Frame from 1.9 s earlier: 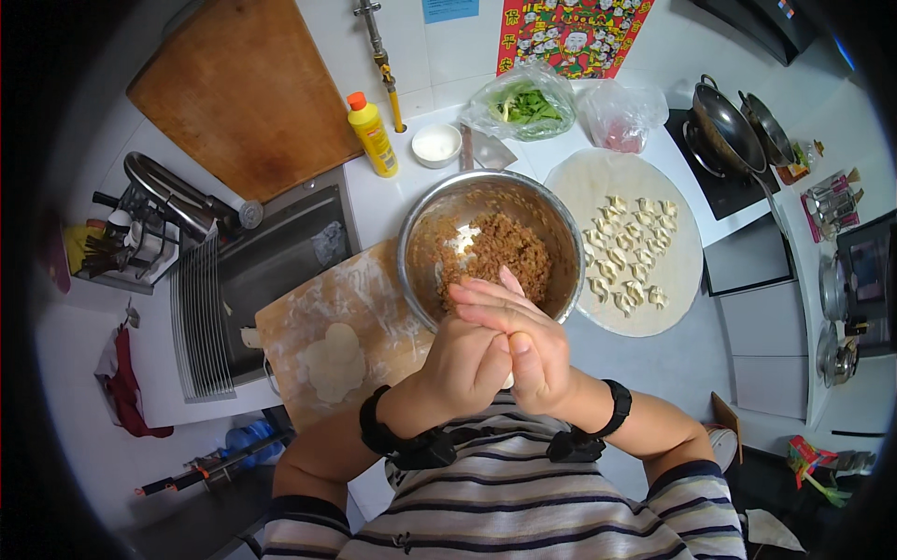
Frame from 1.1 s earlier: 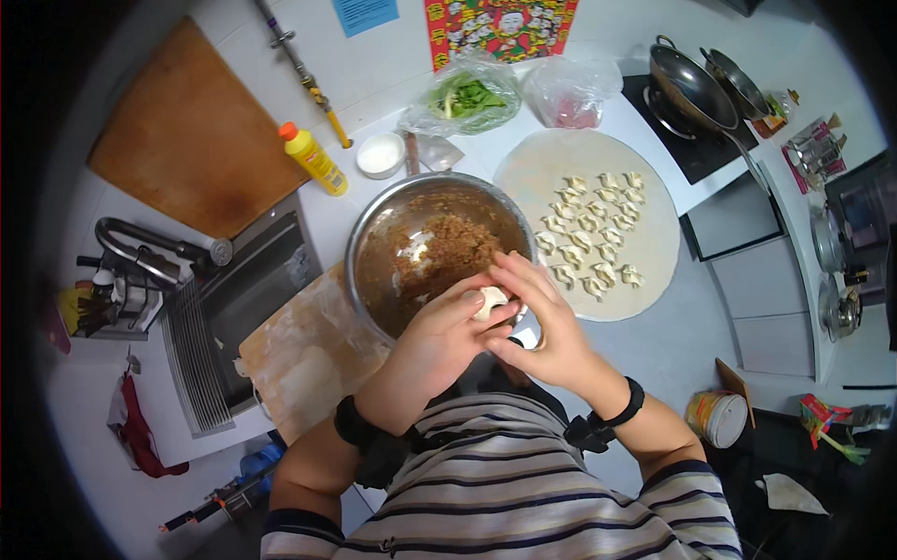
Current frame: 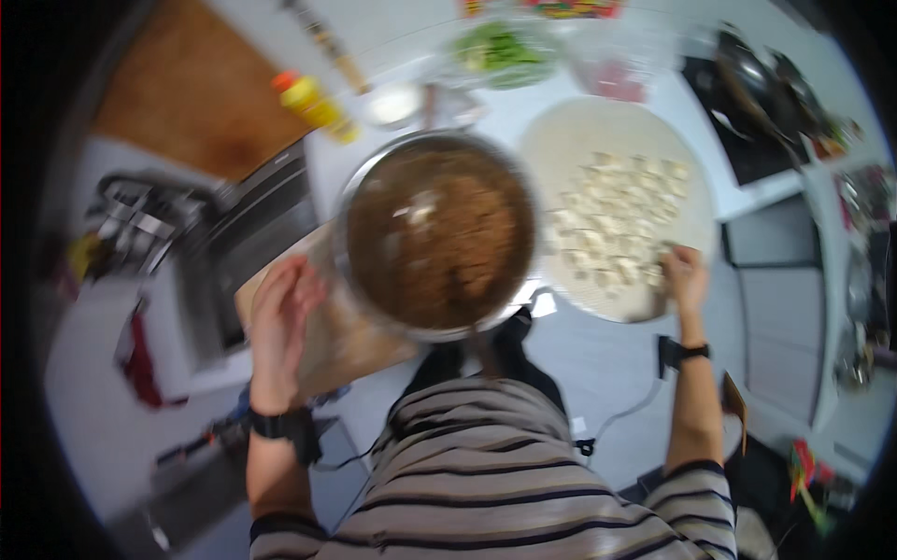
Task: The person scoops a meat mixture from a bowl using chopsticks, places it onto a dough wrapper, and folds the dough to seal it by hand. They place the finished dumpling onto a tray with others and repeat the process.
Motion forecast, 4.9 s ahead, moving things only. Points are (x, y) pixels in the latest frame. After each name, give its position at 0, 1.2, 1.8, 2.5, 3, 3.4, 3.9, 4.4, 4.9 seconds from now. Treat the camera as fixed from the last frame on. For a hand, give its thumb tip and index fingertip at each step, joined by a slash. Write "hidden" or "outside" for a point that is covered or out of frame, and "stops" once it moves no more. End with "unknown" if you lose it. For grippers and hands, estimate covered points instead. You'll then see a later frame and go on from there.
brown wooden chopsticks: (481, 347) (478, 293) (477, 292) (545, 232) (512, 307) (526, 258) (513, 300) (518, 303) (503, 318)
round dough wrapper: hidden (320, 314) (318, 315) (301, 320) (388, 315) (384, 317) (372, 328) (366, 341) (367, 346)
left hand: (285, 272)/(299, 260) (310, 313)/(307, 314) (307, 309)/(303, 309) (280, 319)/(291, 304) (361, 308)/(382, 288) (358, 312)/(375, 289) (347, 324)/(367, 297) (342, 337)/(365, 314) (345, 337)/(367, 318)
right hand: (669, 256)/(673, 250) (479, 282)/(481, 272) (477, 277)/(478, 270) (547, 220)/(546, 218) (506, 302)/(506, 292) (524, 250)/(524, 245) (519, 286)/(515, 289) (522, 288)/(519, 292) (519, 300)/(509, 306)

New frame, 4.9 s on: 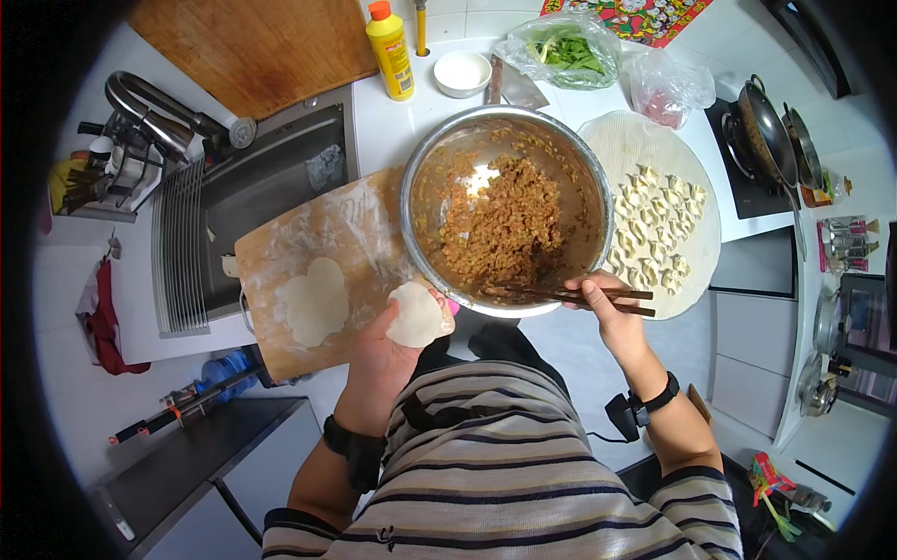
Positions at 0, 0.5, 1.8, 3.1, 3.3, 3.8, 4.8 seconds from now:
brown wooden chopsticks: (577, 297) (566, 299) (574, 307) (575, 276) (587, 274) (549, 323) (551, 321)
round dough wrapper: (413, 315) (395, 289) (435, 315) (401, 292) (431, 262) (442, 227) (442, 226)
left hand: (393, 303)/(414, 285) (369, 280)/(391, 265) (416, 304)/(435, 292) (372, 284)/(393, 266) (402, 253)/(427, 239) (410, 223)/(440, 203) (411, 224)/(438, 197)
right hand: (586, 282)/(570, 288) (602, 282)/(578, 285) (600, 311)/(581, 307) (610, 250)/(591, 258) (656, 256)/(626, 264) (607, 360)/(586, 334) (609, 346)/(588, 320)

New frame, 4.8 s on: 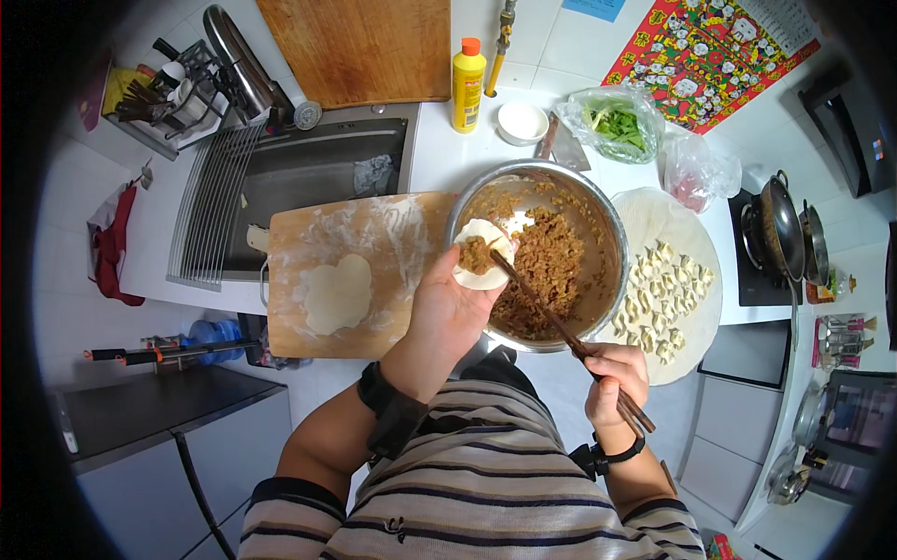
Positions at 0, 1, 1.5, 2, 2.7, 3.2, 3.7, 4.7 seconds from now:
brown wooden chopsticks: (573, 343) (571, 336) (573, 386) stops
round dough wrapper: (481, 255) (488, 268) (491, 263) (536, 283) (535, 306) (521, 324) (542, 327) (555, 351)
left hand: (455, 245)/(483, 228) (459, 242)/(493, 236) (474, 244)/(502, 242) (535, 287)/(555, 262) (532, 300)/(549, 285) (544, 338)/(543, 272) (529, 341)/(541, 303) (576, 383)/(573, 337)
right hand: (607, 384)/(591, 362) (615, 376)/(595, 361) (579, 345)/(554, 329) (548, 325)/(550, 315) (543, 311)/(561, 303) (541, 325)/(549, 308) (527, 376)/(526, 252) (611, 354)/(533, 304)

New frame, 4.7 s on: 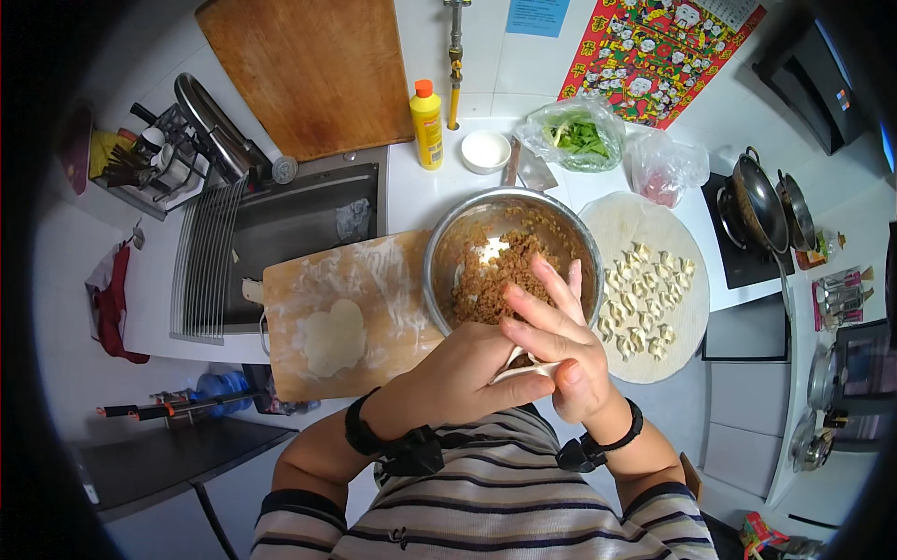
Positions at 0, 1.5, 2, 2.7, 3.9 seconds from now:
round dough wrapper: (524, 367) (533, 377) (541, 383) (616, 342) (681, 320)
left hand: (549, 393)/(544, 351) (522, 341)/(516, 359) (521, 349)/(521, 359) (587, 339)/(605, 316) (491, 325)/(504, 309)
right hand: (571, 364)/(497, 328) (532, 331)/(488, 310) (530, 346)/(486, 313) (571, 359)/(590, 321) (678, 328)/(679, 321)

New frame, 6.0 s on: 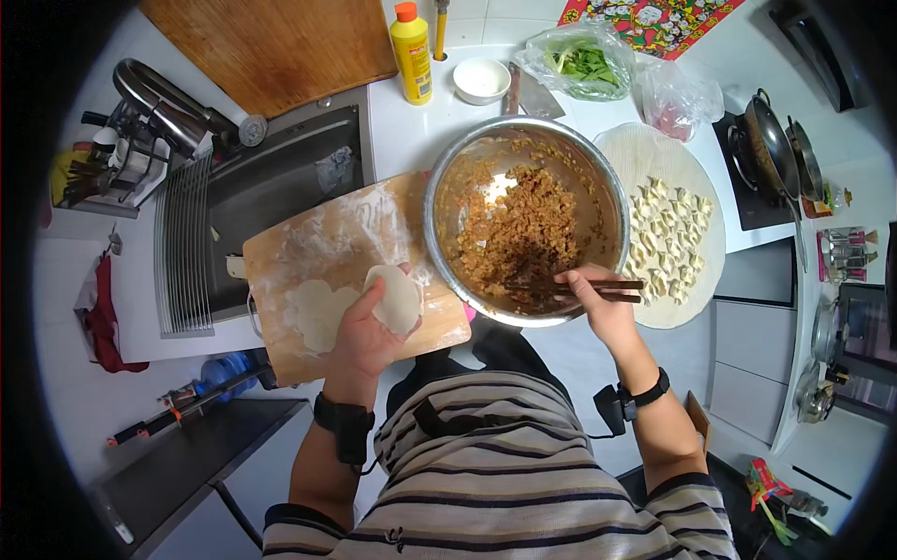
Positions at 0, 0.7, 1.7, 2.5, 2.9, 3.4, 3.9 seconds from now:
brown wooden chopsticks: (577, 290) (559, 336) (601, 304) (588, 327) (549, 357) (582, 361) (573, 360)
round dough wrapper: (394, 298) (484, 270) (433, 285) (466, 330) (468, 325) (462, 327) (458, 331)
left hand: (372, 283)/(396, 269) (457, 253)/(486, 245) (419, 275)/(430, 260) (444, 313)/(467, 304) (442, 308)/(466, 298) (438, 312)/(460, 304) (439, 314)/(460, 307)
right hand: (572, 274)/(563, 280) (575, 376)/(573, 354) (600, 293)/(591, 295) (601, 316)/(586, 322) (574, 379)/(565, 367) (606, 386)/(594, 374) (598, 383)/(583, 372)

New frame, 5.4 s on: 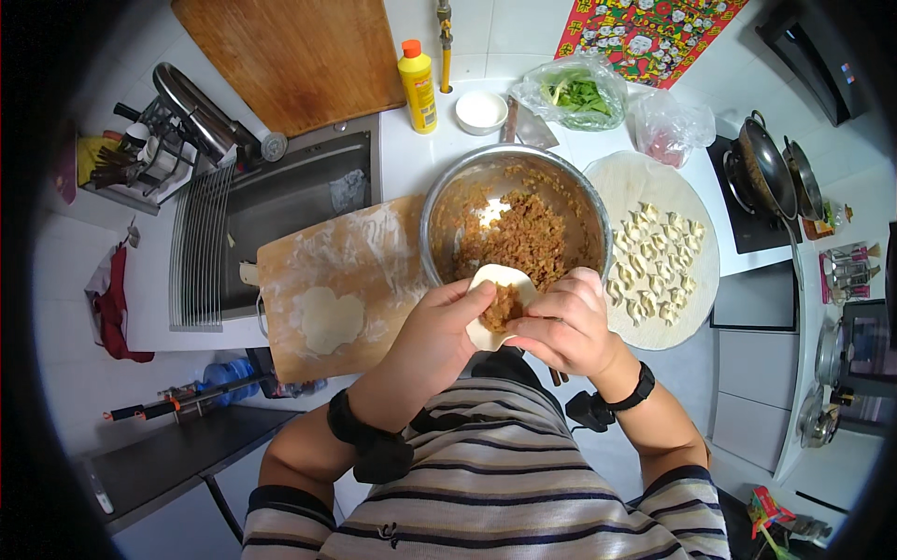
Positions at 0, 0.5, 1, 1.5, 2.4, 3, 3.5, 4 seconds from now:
round dough wrapper: (499, 305) (505, 297) (497, 304) (505, 309) (499, 307) (494, 312) (503, 334) (512, 352)
left hand: (488, 285)/(513, 287) (504, 307)/(520, 281) (494, 295)/(512, 279) (502, 319)/(513, 292) (498, 320)/(499, 287) (511, 333)/(515, 289) (533, 357)/(529, 323) (509, 344)/(512, 320)
right hand: (520, 342)/(518, 328) (513, 341)/(521, 327) (502, 326)/(513, 312) (509, 316)/(519, 306) (502, 325)/(505, 277) (511, 315)/(486, 264) (530, 334)/(472, 283) (517, 346)/(460, 285)

